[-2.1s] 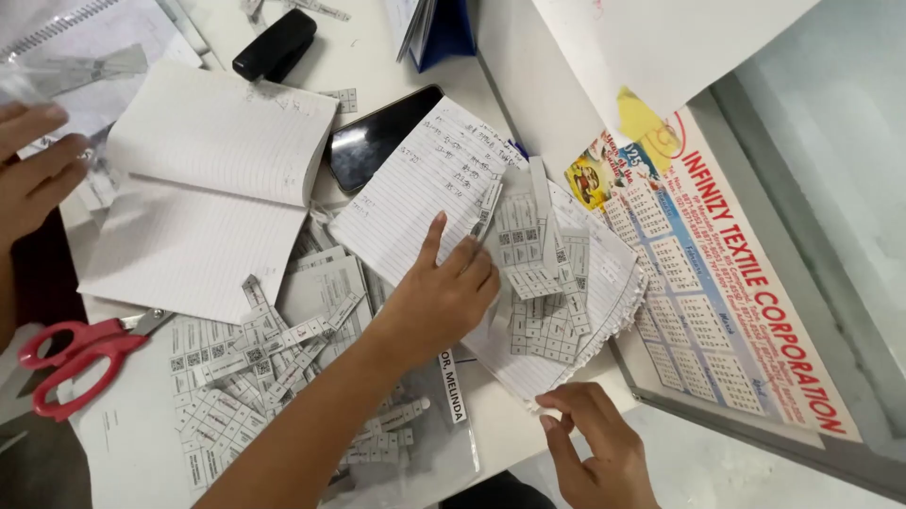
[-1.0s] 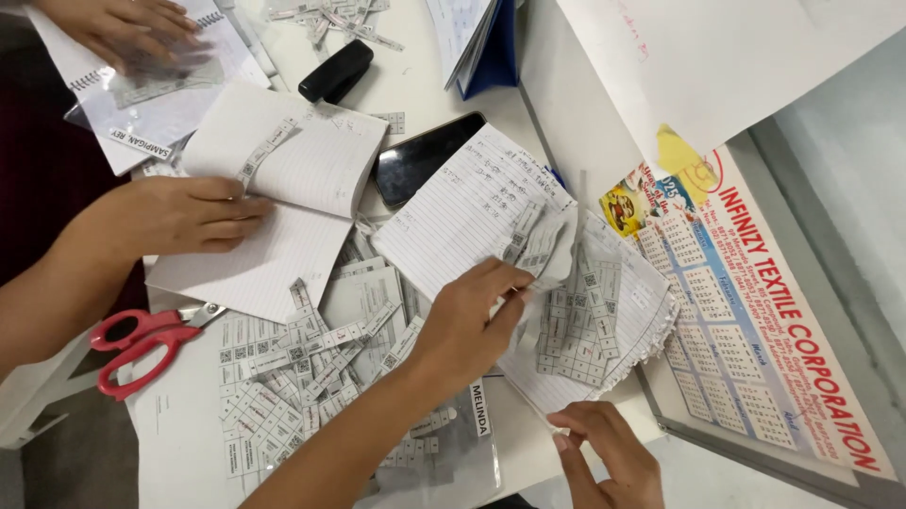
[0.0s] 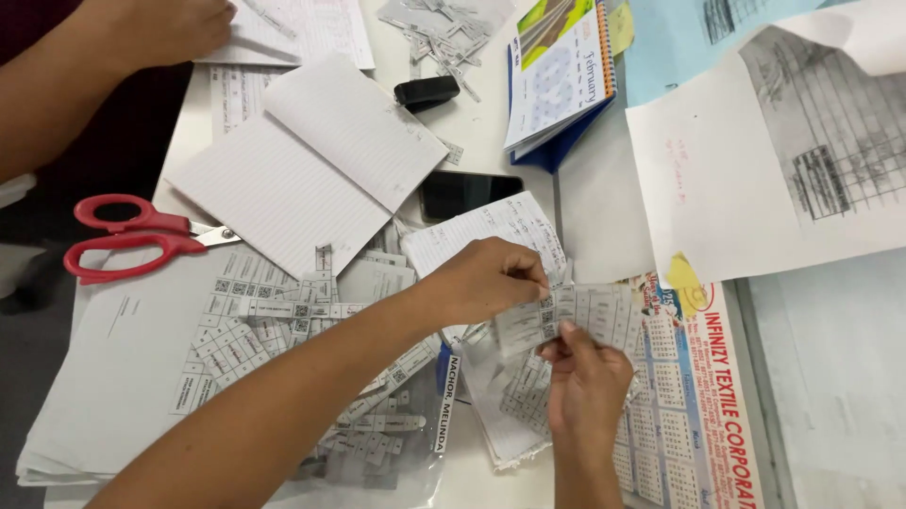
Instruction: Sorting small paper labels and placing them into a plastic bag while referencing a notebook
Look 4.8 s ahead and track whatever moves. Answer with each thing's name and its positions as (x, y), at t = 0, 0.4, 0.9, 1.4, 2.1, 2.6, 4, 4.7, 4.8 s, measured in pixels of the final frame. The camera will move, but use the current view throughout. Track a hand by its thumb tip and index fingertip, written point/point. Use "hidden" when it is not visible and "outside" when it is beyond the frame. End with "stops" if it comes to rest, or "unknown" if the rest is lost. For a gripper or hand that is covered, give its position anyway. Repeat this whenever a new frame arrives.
bunch of paper labels: (566, 318) (555, 320) (530, 253) (485, 292) (467, 322) (369, 313) (380, 338) (442, 255) (443, 261)
left hand: (539, 294)/(538, 304) (535, 291)/(535, 299) (514, 232)/(504, 232) (472, 273)/(454, 278) (474, 381)/(463, 306) (415, 305)/(448, 287) (405, 327)/(420, 309) (464, 244)/(451, 236) (459, 253)/(453, 249)
right hand: (563, 324)/(558, 342) (553, 330)/(553, 336) (552, 359)/(574, 334) (508, 332)/(508, 338) (492, 320)/(506, 324) (490, 383)/(505, 362) (455, 428)/(435, 401) (545, 426)/(575, 385) (520, 392)/(526, 359)

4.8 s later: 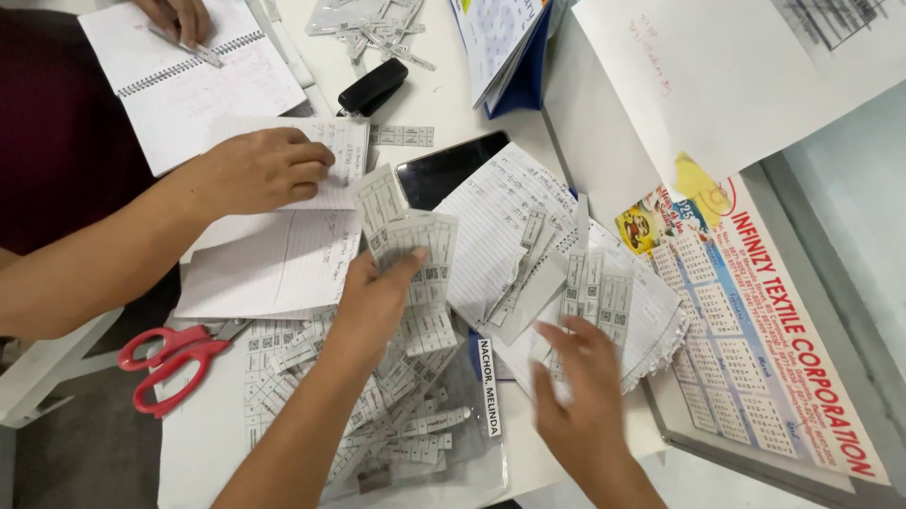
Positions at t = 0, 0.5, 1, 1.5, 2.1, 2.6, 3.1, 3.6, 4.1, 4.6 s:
bunch of paper labels: (413, 262) (443, 306) (413, 339) (403, 336) (430, 312) (385, 302) (416, 305) (436, 305) (411, 298) (409, 290)
narrow paper label strip: hidden (491, 354) (468, 336) (478, 330) (471, 326) hidden hidden hidden hidden hidden
narrow paper label strip: (525, 247) (525, 247) (525, 247) (525, 247) (525, 247) (525, 247) (483, 274) (445, 292) hidden hidden
left hand: (422, 249)/(424, 244) (438, 299)/(458, 301) (443, 315)/(437, 287) (433, 314)/(412, 296) (458, 305)/(466, 301) (404, 281)/(397, 277) (433, 295)/(440, 277) (450, 298)/(456, 289) (431, 282)/(448, 270) (427, 277)/(447, 266)
right hand: (538, 365)/(540, 327) (505, 337)/(483, 325) (500, 349)/(494, 341) (516, 338)/(509, 326) (479, 341)/(481, 325) (487, 265)/(522, 268) (519, 281)/(521, 288) (487, 308)/(494, 320) (518, 229)/(549, 258) (532, 235)/(546, 248)

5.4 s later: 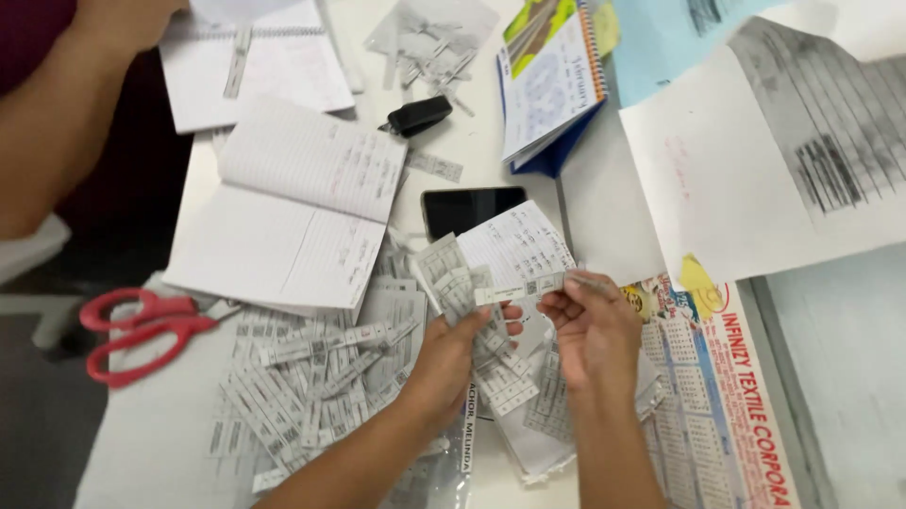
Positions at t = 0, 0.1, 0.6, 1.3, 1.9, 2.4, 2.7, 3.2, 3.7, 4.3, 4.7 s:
bunch of paper labels: (471, 318) (478, 319) (475, 315) (451, 303) (309, 401) (312, 412) hidden hidden hidden hidden hidden
wide QR label piece: hidden hidden hidden hidden (472, 411) (409, 354) (397, 350) (361, 351) hidden hidden hidden
narrow paper label strip: (531, 288) (518, 293) (516, 298) (464, 305) hidden hidden hidden hidden hidden hidden hidden
left hand: (489, 308)/(507, 301) (499, 305)/(521, 302) (515, 315)/(512, 303) (471, 270)/(475, 277) (325, 372)/(352, 367) (336, 388)/(324, 321) (359, 382)/(346, 386) (283, 348)/(301, 357) (359, 345)/(372, 308) (305, 373)/(329, 334) (341, 361)/(368, 331)
right hand: (565, 284)/(570, 273) (560, 293)/(568, 285) (552, 297)/(559, 293) (515, 321)/(542, 339) (454, 371)/(438, 350) (420, 324)/(400, 331) (425, 327)/(422, 336) (419, 351)/(417, 351) (536, 443)/(531, 426) (560, 442)/(570, 408) (579, 437)/(586, 408)

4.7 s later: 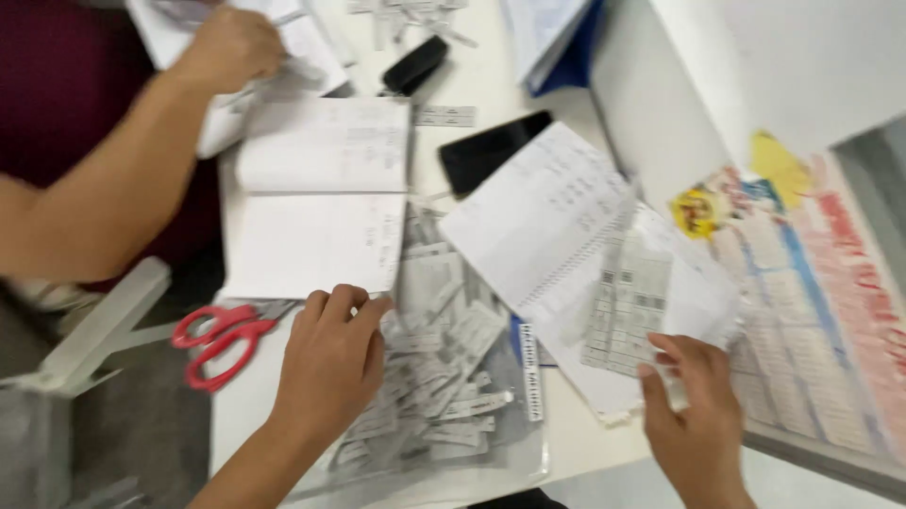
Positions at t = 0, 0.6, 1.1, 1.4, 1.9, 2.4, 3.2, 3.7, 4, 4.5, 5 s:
narrow paper label strip: hidden hidden hidden (559, 278) (491, 256) (387, 302) hidden hidden hidden hidden hidden
narrow paper label strip: hidden hidden hidden hidden hidden hidden (593, 293) (541, 258) (494, 257) (387, 375) hidden
wide QR label piece: hidden hidden hidden hidden hidden (578, 298) (584, 307) (587, 313) (576, 304) (578, 303) (599, 269)
long paper label strip: (621, 213) (621, 213) (615, 238) (642, 219) (662, 216) (662, 215) (679, 224) (645, 223) (635, 215) (638, 211) (671, 205)
left hand: (380, 335)/(399, 302) (594, 283)/(586, 263) (589, 277)/(588, 280) (544, 268)/(553, 270) (480, 241)/(467, 246) (380, 310)/(373, 314) (561, 288)/(561, 278) (517, 243)/(506, 236) (458, 239)/(452, 239) (359, 341)/(355, 324) (567, 294)/(572, 289)
right hand: (649, 369)/(653, 337) (632, 343)/(665, 308) (605, 263)/(611, 258) (577, 258)/(594, 276) (594, 269)/(613, 270) (612, 256)/(630, 276) (623, 274)/(640, 289) (607, 276)/(616, 284) (598, 264)/(604, 273) (602, 255)/(622, 278) (615, 242)/(631, 256)

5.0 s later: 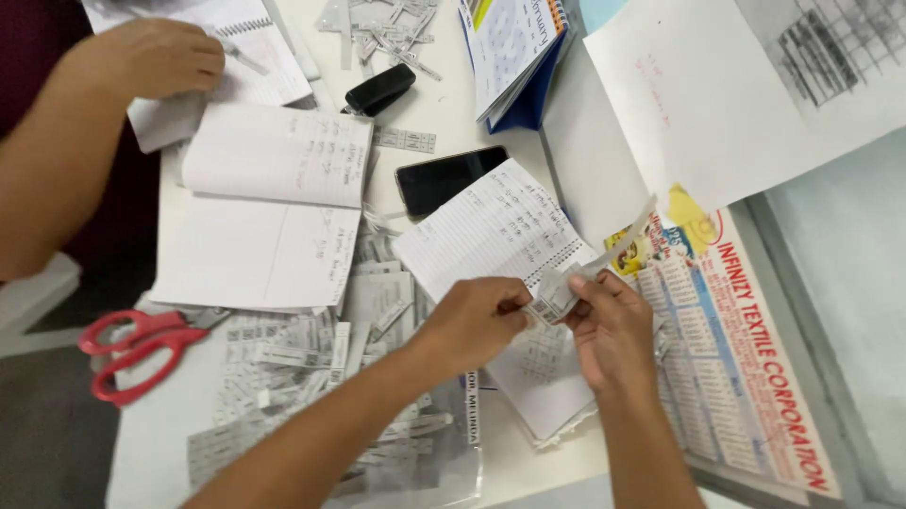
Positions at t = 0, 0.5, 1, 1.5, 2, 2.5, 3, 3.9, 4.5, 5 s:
wide QR label piece: (555, 297) (529, 298) (383, 268) (360, 282) hidden hidden hidden hidden hidden hidden
narrow paper label strip: hidden hidden (534, 303) (531, 295) (501, 296) (531, 284) (529, 280) (495, 260) (481, 282) hidden
long paper label strip: (620, 243) (616, 270) (614, 259) (620, 259) (581, 291) (603, 371) (610, 371) (556, 374) (572, 361) (509, 318)
left hand: (525, 319)/(530, 314) (510, 285)/(511, 291) (390, 287)/(372, 286) (373, 314)/(352, 290) (412, 333)/(397, 294) (509, 264)/(511, 240) (475, 262)/(487, 227) (481, 274)/(489, 278) (466, 281)/(471, 289) (416, 335)/(422, 326)
right hand: (570, 273)/(584, 287) (578, 293)/(592, 302) (566, 295)/(573, 307) (571, 286)/(574, 292) (551, 296)/(549, 278) (582, 323)/(578, 305) (585, 316)/(581, 303) (551, 325)/(535, 313) (533, 326)/(534, 313) (476, 309)/(458, 314)

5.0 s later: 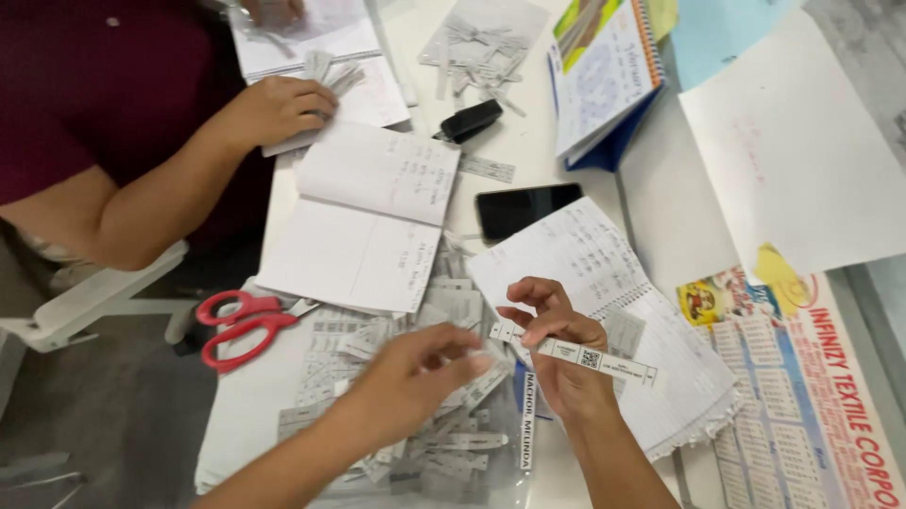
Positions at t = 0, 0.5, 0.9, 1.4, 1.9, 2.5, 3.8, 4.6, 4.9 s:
long paper label strip: (580, 356) (501, 332) (537, 278) (537, 274) (547, 273) (404, 364) hidden hidden hidden
wide printed label sheet: (620, 339) (620, 339) (620, 339) (620, 339) (620, 339) (620, 339) (492, 278) (469, 268) (467, 265)
left hand: (484, 358)/(486, 350) (446, 317)/(462, 304) (515, 314)/(512, 286) (497, 271)/(502, 265) (502, 259)/(506, 257) (352, 338)/(356, 350) (472, 282)/(457, 303) (435, 265)/(437, 264) (424, 263)/(426, 262)
right hand: (550, 343)/(528, 344) (533, 322)/(499, 317) (537, 267)/(528, 260) (566, 273)/(558, 262) (568, 275)/(559, 262) (501, 394)/(497, 374) (507, 309)/(500, 321) (501, 293)/(493, 299) (500, 289)/(492, 295)

